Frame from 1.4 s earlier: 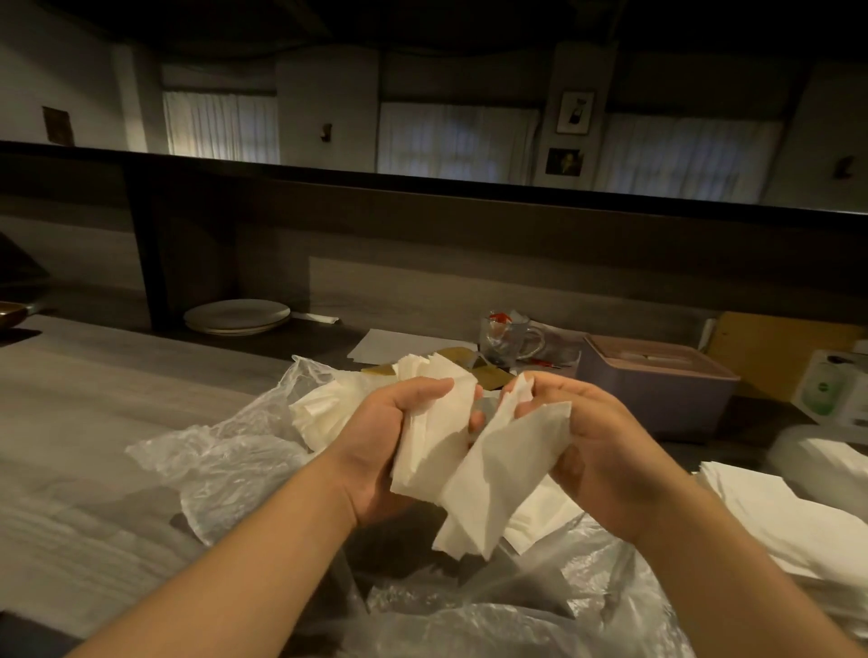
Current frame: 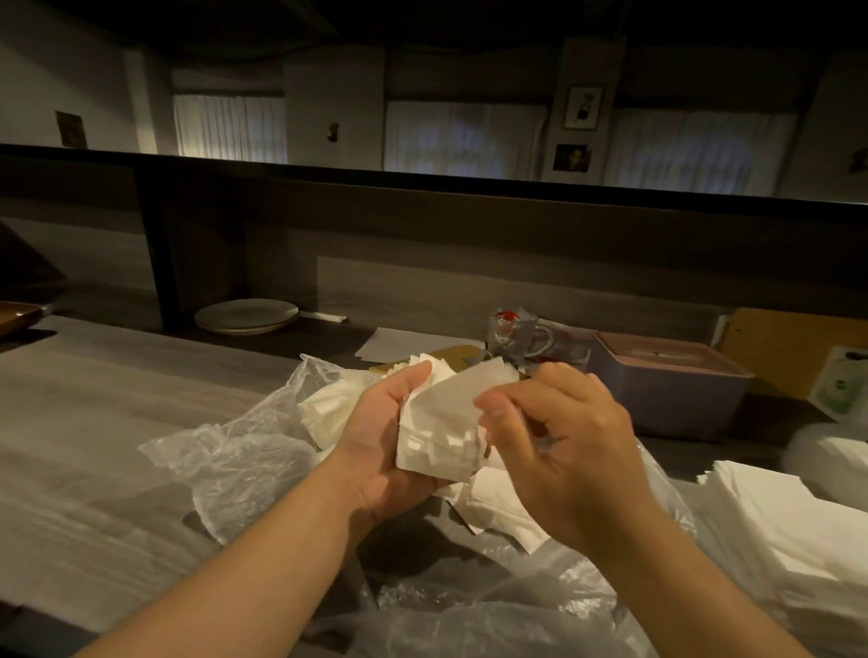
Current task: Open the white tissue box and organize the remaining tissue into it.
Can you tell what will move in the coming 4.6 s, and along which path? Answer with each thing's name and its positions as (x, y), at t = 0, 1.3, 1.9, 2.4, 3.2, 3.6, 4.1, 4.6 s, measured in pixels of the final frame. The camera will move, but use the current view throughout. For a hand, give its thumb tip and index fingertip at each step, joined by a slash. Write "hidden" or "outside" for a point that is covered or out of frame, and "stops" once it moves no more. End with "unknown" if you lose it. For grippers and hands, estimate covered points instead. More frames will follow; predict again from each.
stack of white tissues: (437, 423) (438, 422) (437, 424) (436, 427) (434, 426) (446, 444) (426, 421) (427, 423)
left hand: (437, 365)/(463, 396) (435, 361)/(472, 391) (443, 358)/(476, 392) (443, 362)/(477, 391) (472, 382)/(483, 396) (487, 411)/(495, 395) (445, 393)/(462, 383) (449, 389)/(457, 388)
right hand: (496, 389)/(477, 402) (460, 439)/(443, 424) (460, 425)/(440, 424) (442, 453)/(429, 430) (432, 467)/(445, 434) (429, 482)/(451, 359) (478, 481)/(498, 468) (501, 471)/(489, 476)

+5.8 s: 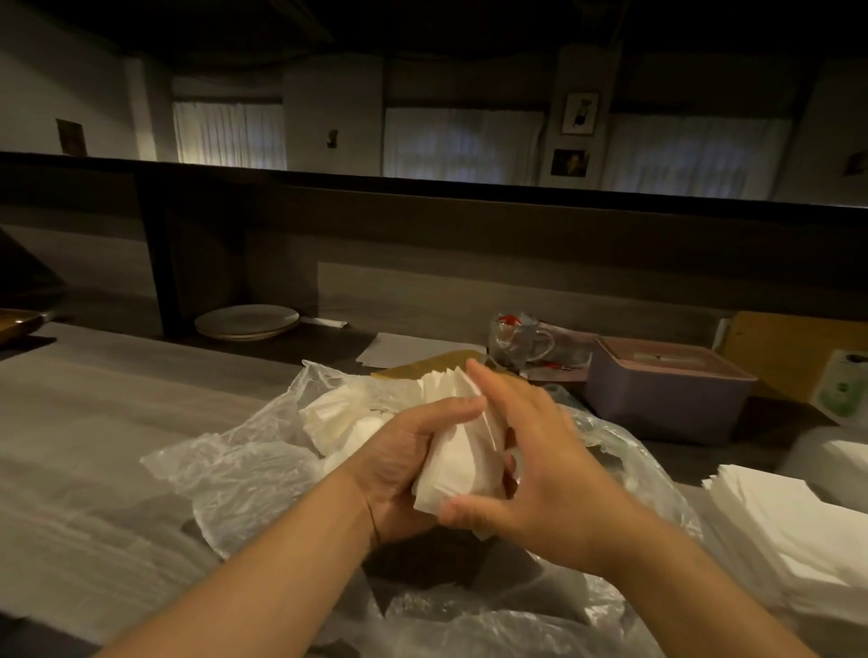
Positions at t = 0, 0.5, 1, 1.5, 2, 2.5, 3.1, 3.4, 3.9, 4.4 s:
stack of white tissues: (457, 448) (484, 429) (701, 505) outside outside outside outside outside outside outside
left hand: (495, 414)/(507, 402) (498, 432)/(500, 394) (676, 536)/(631, 437) outside/(808, 555) outside/(812, 552) outside/(822, 574) outside outside outside (776, 392)/(751, 381)
right hand: (437, 525)/(460, 361) (460, 445)/(464, 412) (697, 506)/(707, 471) outside outside outside outside outside outside outside

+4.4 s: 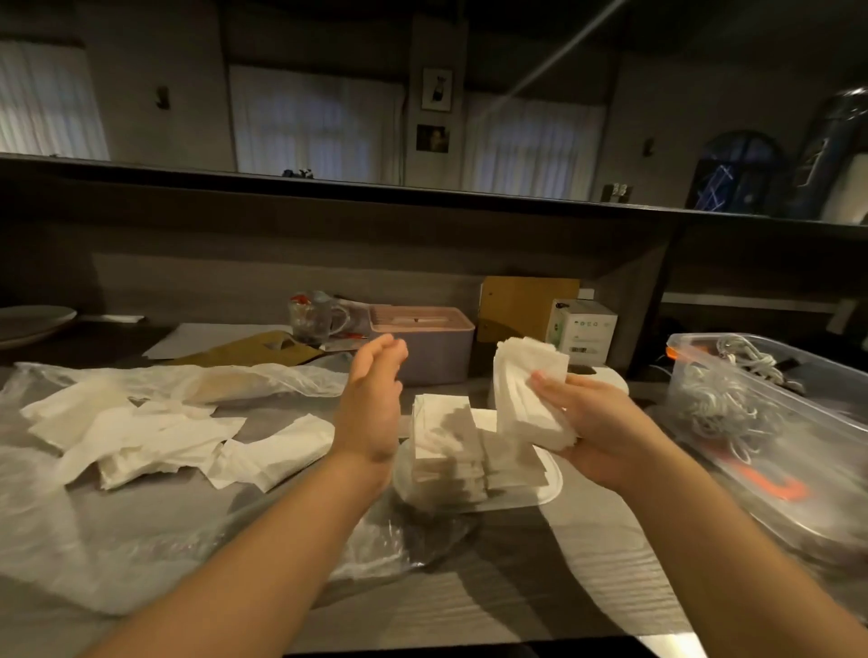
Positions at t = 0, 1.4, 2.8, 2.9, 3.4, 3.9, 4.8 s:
stack of white tissues: (530, 392) (464, 424) stops
small stack of white tissues: (274, 454) (274, 454) (293, 419) (291, 419) (253, 423) (228, 412) (230, 404)
left hand: (403, 339)/(403, 333) (445, 359)/(446, 354) (276, 441)/(284, 403) (277, 432)/(280, 390) (236, 352)/(279, 388) (224, 362)/(279, 375) (224, 368)/(266, 380)
right hand: (524, 379)/(525, 383) (488, 365)/(490, 356) (271, 440)/(283, 424) (274, 434)/(280, 421) (271, 398)/(257, 385) (230, 420)/(236, 372) (232, 439)/(232, 432)

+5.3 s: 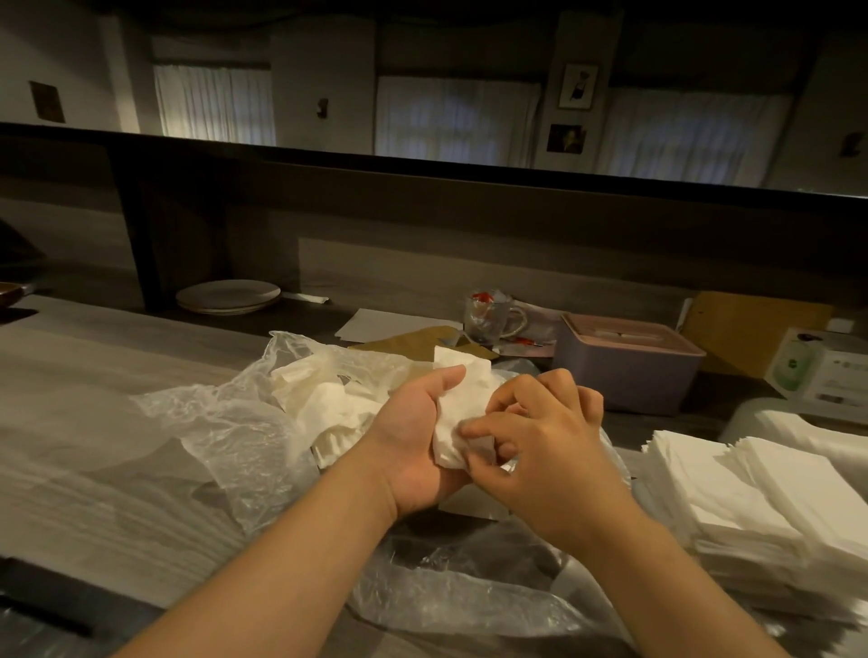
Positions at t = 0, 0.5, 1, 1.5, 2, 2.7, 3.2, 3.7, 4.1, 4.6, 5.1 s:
small stack of white tissues: (461, 406) (453, 412) (435, 400) (270, 394) (245, 417) (241, 420) (236, 419) (300, 364) (396, 371) (398, 380) (404, 383)
bunch of loose white tissues: (324, 407) (324, 407) (324, 407) (324, 407) (340, 425) (333, 426) (327, 396) (421, 440) (469, 505) stops
left hand: (469, 372)/(517, 392) (458, 371)/(485, 389) (438, 351)/(463, 371) (288, 353)/(322, 369) (264, 377)/(315, 379) (266, 382)/(306, 389) (260, 382)/(303, 385) (318, 332)/(359, 341) (409, 338)/(441, 351) (409, 347)/(438, 357) (412, 348)/(438, 358)
right hand: (457, 451)/(454, 432) (467, 448)/(465, 439) (467, 434)/(469, 438) (390, 425)/(393, 396) (315, 399)/(321, 347) (298, 410)/(303, 391) (331, 382)/(330, 364) (431, 401)/(439, 385) (481, 412)/(489, 391) (473, 404)/(465, 402) (485, 398)/(474, 401)

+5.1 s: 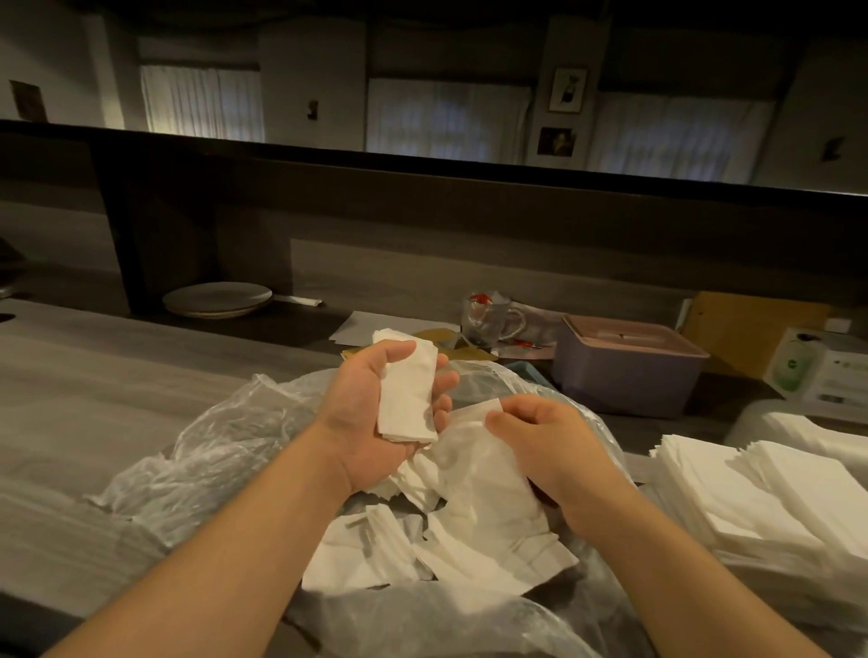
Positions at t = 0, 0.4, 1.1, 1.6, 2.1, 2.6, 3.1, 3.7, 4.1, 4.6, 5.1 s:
small stack of white tissues: (407, 389) (407, 386) (404, 383) (403, 382) (404, 384) (421, 389) (446, 427) (382, 369) (390, 375) (418, 390) (430, 426)
white tissue sheet: (479, 454) (498, 435) (498, 449) (520, 389) (518, 386) (495, 405) (462, 437) hidden hidden hidden hidden
creased white tissue sheet: (359, 551) (359, 551) (359, 551) (359, 551) (359, 551) (359, 551) (359, 551) (359, 551) (363, 549) (461, 414) (492, 418)
left hand: (414, 351)/(440, 362) (412, 349)/(442, 359) (408, 346)/(440, 353) (406, 346)/(438, 354) (403, 345)/(437, 352) (423, 342)/(461, 358) (482, 381)/(523, 399) (365, 325)/(409, 335) (378, 332)/(417, 343) (435, 349)/(459, 361) (481, 398)/(486, 392)
right hand: (490, 403)/(478, 406) (514, 374)/(513, 369) (499, 417)/(491, 407) (541, 351)/(544, 345) (553, 353)/(552, 359) (509, 356)/(500, 366) (487, 370)/(486, 350) (350, 524)/(382, 499) (396, 487)/(393, 499) (484, 377)/(468, 376) (505, 365)/(505, 340)

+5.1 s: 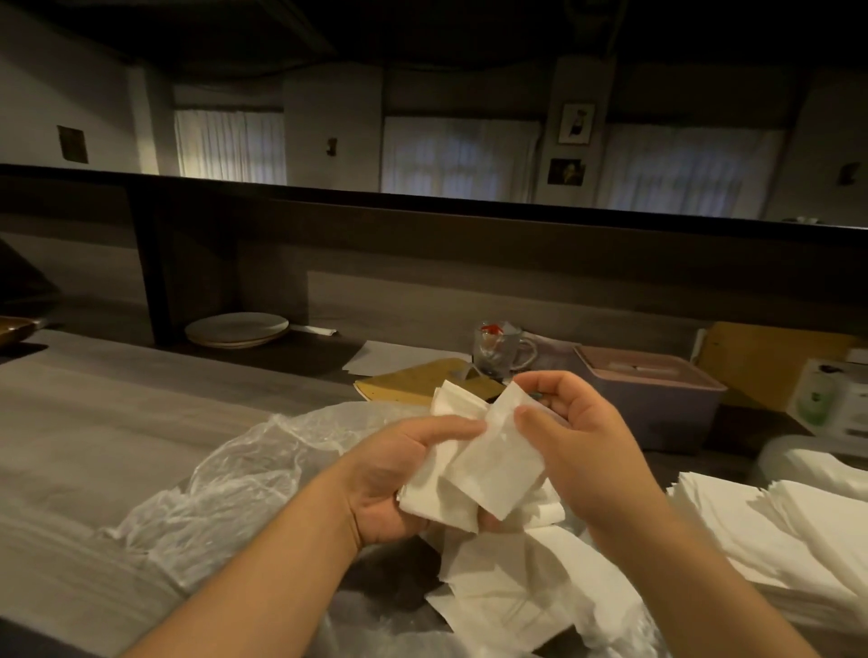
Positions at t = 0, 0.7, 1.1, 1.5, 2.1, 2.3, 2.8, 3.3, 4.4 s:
small stack of white tissues: (441, 461) (438, 437) (439, 443) (466, 469) (422, 426) (420, 427) (426, 425) (419, 422) (458, 459)
creased white tissue sheet: (502, 454) (470, 426) (477, 471) (482, 475) hidden hidden hidden hidden hidden
white tissue sheet: hidden hidden hidden hidden (482, 562) (478, 551) (476, 502) (501, 497) (473, 455)
left hand: (491, 434)/(497, 426) (460, 414)/(471, 418) (466, 393)/(505, 416) (512, 432)/(534, 444) (432, 384)/(463, 388) (433, 386)/(460, 386) (452, 406)/(460, 384) (443, 408)/(452, 374) (489, 438)/(523, 425)
right hand: (515, 399)/(515, 375) (467, 455)/(466, 450) (485, 414)/(476, 425) (500, 405)/(500, 394) (456, 537)/(458, 492) (466, 596)/(445, 514) (469, 486)/(456, 492) (491, 465)/(485, 464) (438, 527)/(462, 369)

